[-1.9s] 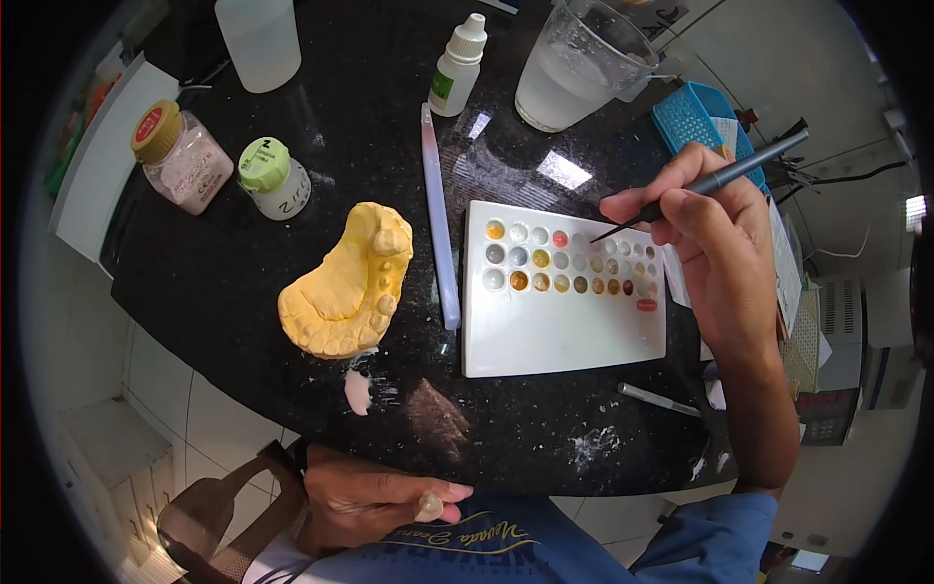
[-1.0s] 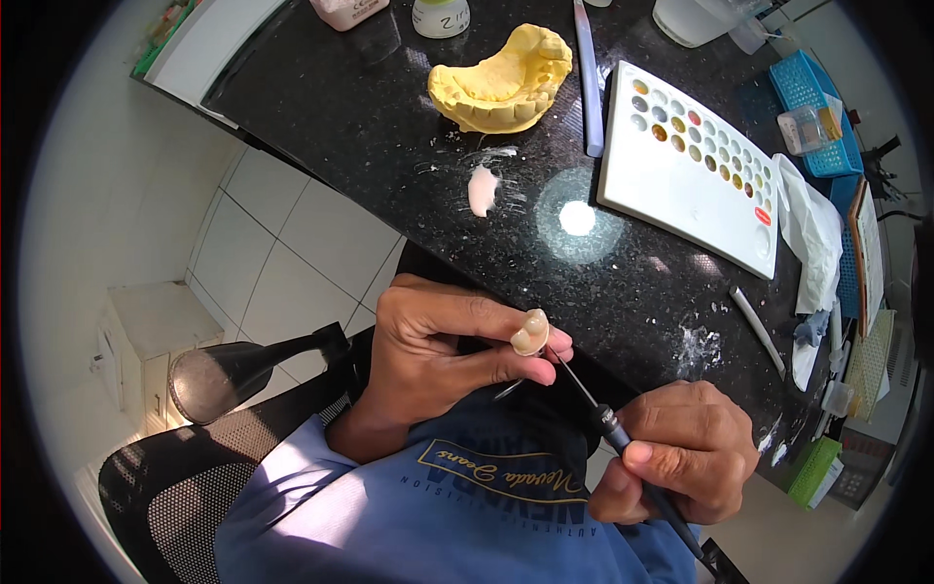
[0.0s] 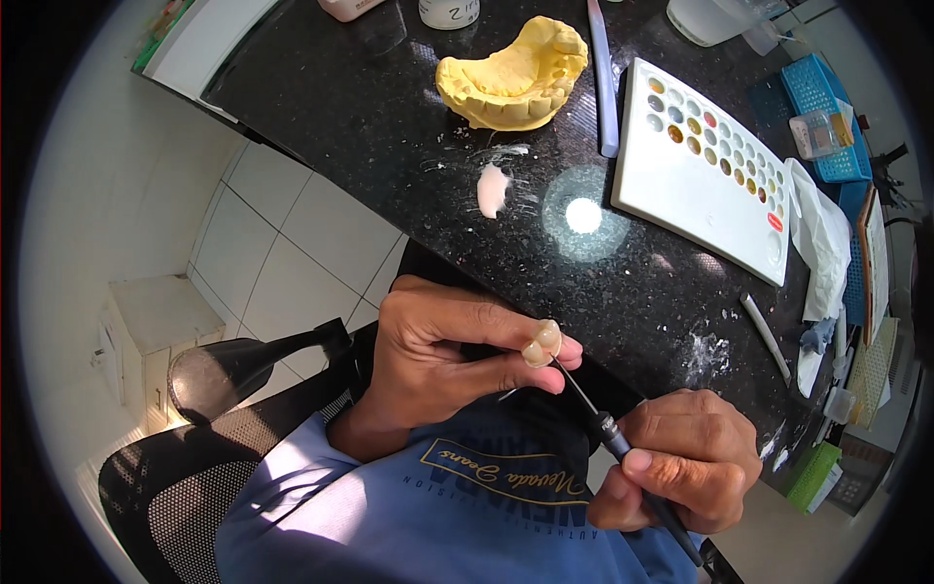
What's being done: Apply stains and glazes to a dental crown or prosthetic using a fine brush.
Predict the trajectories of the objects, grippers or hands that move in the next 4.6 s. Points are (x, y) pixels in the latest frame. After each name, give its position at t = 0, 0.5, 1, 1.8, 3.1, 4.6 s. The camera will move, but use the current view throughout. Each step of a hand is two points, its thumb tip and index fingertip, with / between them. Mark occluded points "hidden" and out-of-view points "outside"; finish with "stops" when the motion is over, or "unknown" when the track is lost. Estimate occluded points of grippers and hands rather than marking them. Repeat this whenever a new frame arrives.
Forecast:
fine brush with dark gray handle: (629, 460) (628, 458) (628, 459) (829, 124) (913, 244) (636, 458)
ceramic dental crown on metal forceps: (543, 343) (543, 345) (542, 347) (519, 373) (547, 377) (547, 352)
left hand: (552, 374)/(558, 343) (553, 372)/(560, 341) (564, 389)/(550, 350) (541, 368)/(545, 361) (548, 385)/(561, 367) (561, 387)/(555, 346)
right hand: (608, 450)/(632, 453) (611, 446)/(632, 453) (613, 450)/(632, 454) (802, 115)/(790, 115) unknown

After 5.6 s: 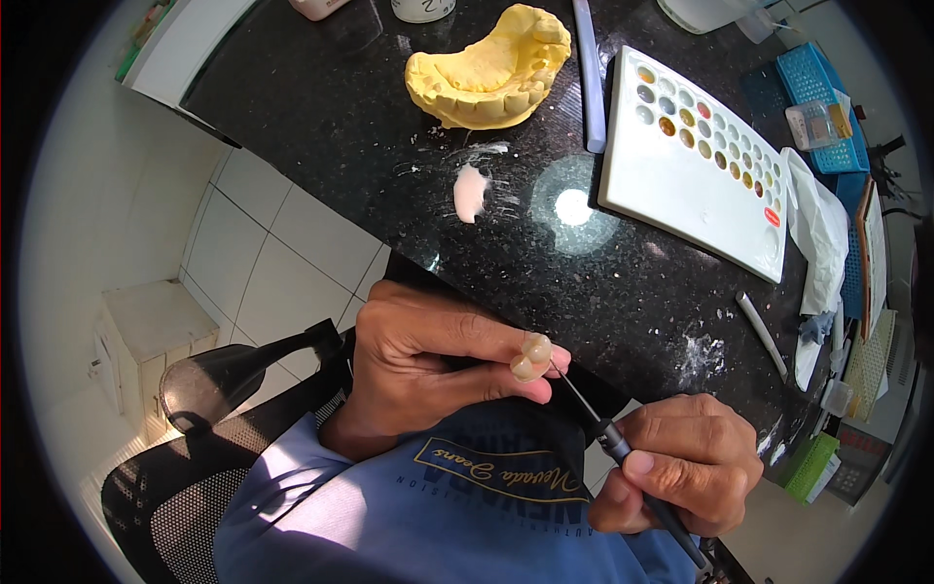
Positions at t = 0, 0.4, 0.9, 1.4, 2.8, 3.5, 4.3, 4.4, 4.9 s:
fine brush with dark gray handle: (629, 463) (627, 466) (624, 467) (629, 462) (640, 462) (865, 204) (810, 105) (810, 110) (826, 123)
ceramic dental crown on metal forceps: (531, 356) (531, 357) (532, 357) (531, 358) (529, 360) (521, 330) (490, 375) stops
left hand: (545, 384)/(541, 348) (542, 380)/(549, 350) (541, 377)/(549, 349) (540, 378)/(547, 348) (534, 380)/(545, 348) (529, 386)/(539, 342) (515, 393)/(528, 379) stops
right hand: (607, 456)/(636, 457) (606, 458)/(633, 456) (603, 460)/(631, 462) (609, 458)/(637, 457) (621, 464)/(654, 454) (847, 181)/(831, 173) (763, 99)/(760, 109) (760, 103)/(758, 113) (781, 110)/(776, 123)

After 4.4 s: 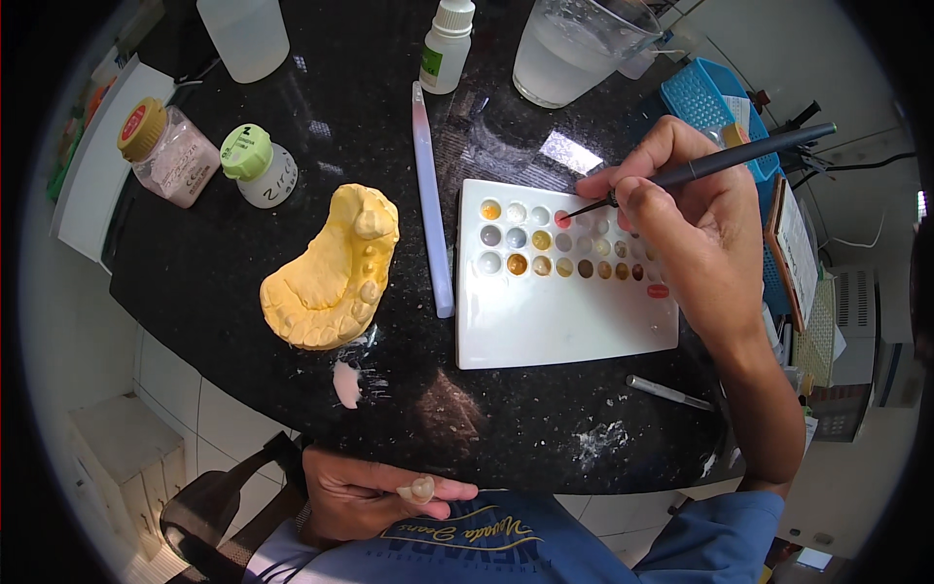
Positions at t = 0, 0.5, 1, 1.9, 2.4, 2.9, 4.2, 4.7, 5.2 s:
fine brush with dark gray handle: (692, 169) (711, 183) (655, 535) (552, 539) (551, 540) (550, 540) (554, 541) (552, 539) (704, 471)
ceramic dental crown on metal forceps: (417, 489) (422, 488) (446, 463) (443, 468) (444, 468) hidden (446, 470) (444, 470) (425, 464)
left hand: (442, 501)/(448, 490) (445, 496)/(450, 487) (451, 496)/(453, 463) stops
right hand: (630, 181)/(629, 192) (653, 188)/(649, 200) (654, 573)/(670, 507) (544, 553)/(558, 538) (541, 554)/(557, 539) (542, 555)/(556, 539) (548, 553)/(559, 537) (543, 552)/(559, 537) (680, 482)/(715, 437)

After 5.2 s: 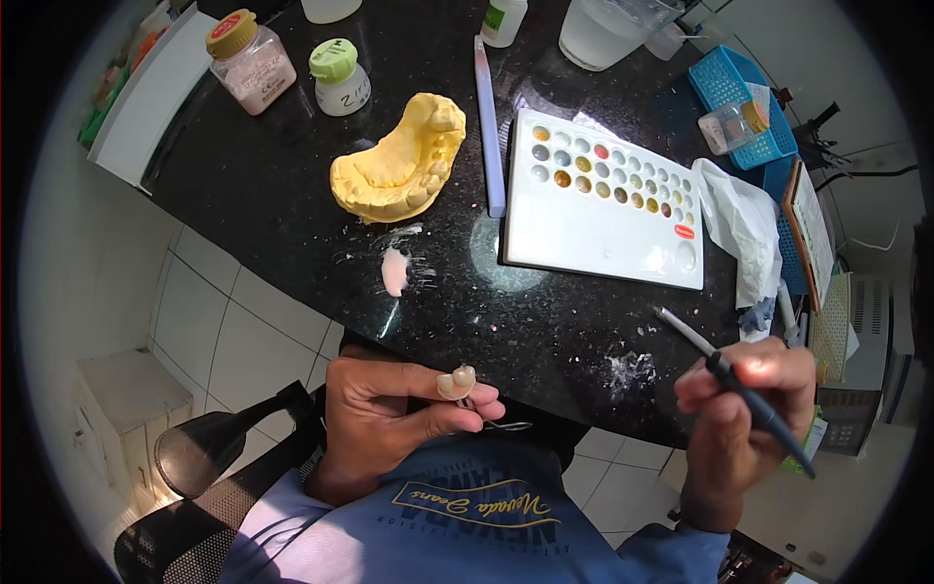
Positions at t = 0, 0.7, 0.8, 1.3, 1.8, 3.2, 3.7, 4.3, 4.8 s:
fine brush with dark gray handle: (738, 390) (717, 127) (714, 127) (714, 132) (796, 219) (566, 477) stops
ceramic dental crown on metal forceps: (457, 383) (431, 427) (426, 425) (426, 426) (481, 393) stops
left hand: (476, 423)/(475, 389) (453, 430)/(468, 423) (450, 420)/(467, 420) (444, 416)/(465, 419) (512, 439)/(494, 405) (508, 421)/(493, 393) stops
right hand: (715, 401)/(746, 355) (671, 129)/(671, 137) (669, 133)/(669, 136) (664, 136)/(663, 140) (821, 244)/(784, 205) (541, 484)/(567, 468) stops

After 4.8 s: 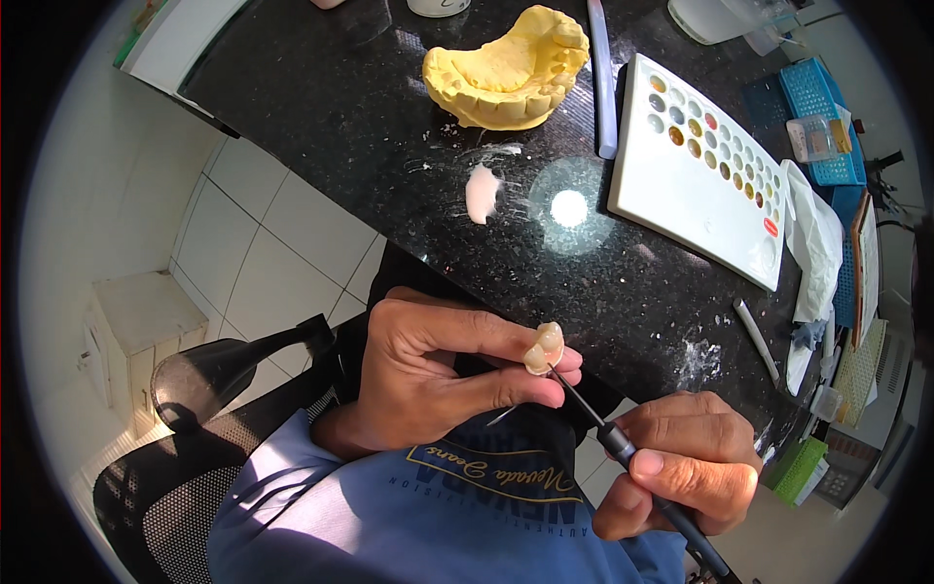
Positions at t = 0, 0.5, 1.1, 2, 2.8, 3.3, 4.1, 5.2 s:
fine brush with dark gray handle: (635, 464) (635, 465) (637, 462) (788, 423) (812, 124) (809, 124) (797, 455) (638, 471)
ceramic dental crown on metal forceps: (544, 349) (544, 350) (543, 347) (542, 342) (487, 385) (484, 382) (543, 331) hidden
right hand: (606, 471)/(645, 452) (603, 471)/(644, 455) (609, 471)/(647, 448) (755, 463)/(795, 402) (769, 123)/(760, 121) (764, 120)/(758, 121) (807, 494)/(810, 433) (603, 482)/(649, 458)

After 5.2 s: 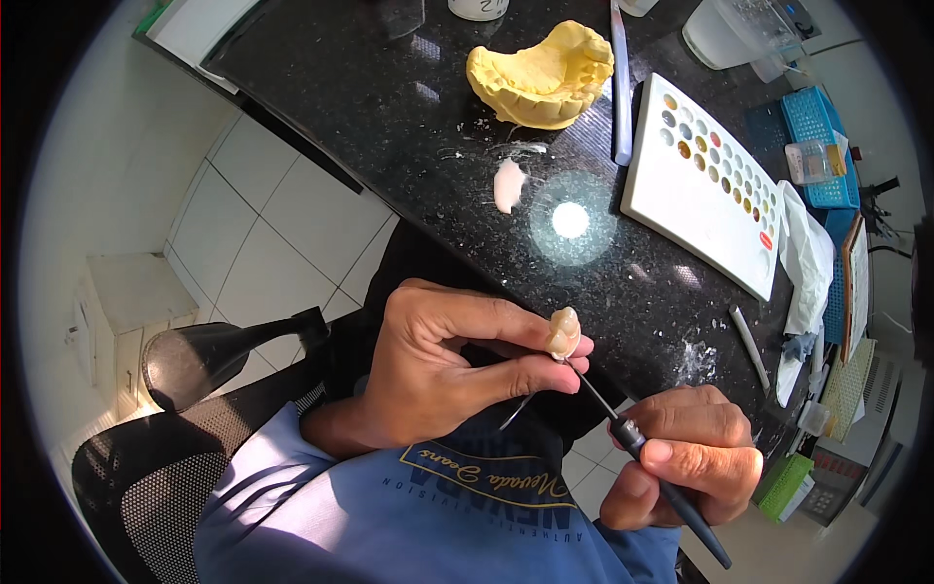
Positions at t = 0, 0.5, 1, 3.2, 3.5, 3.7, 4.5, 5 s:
fine brush with dark gray handle: (645, 457) (642, 458) (642, 459) (636, 457) (638, 457) (640, 456) (641, 456) (700, 456)
right hand: (611, 469)/(656, 444) (607, 465)/(655, 444) (608, 464)/(649, 444) (604, 458)/(645, 443) (605, 462)/(645, 445) (605, 458)/(644, 445) (607, 457)/(646, 445) (669, 511)/(707, 435)

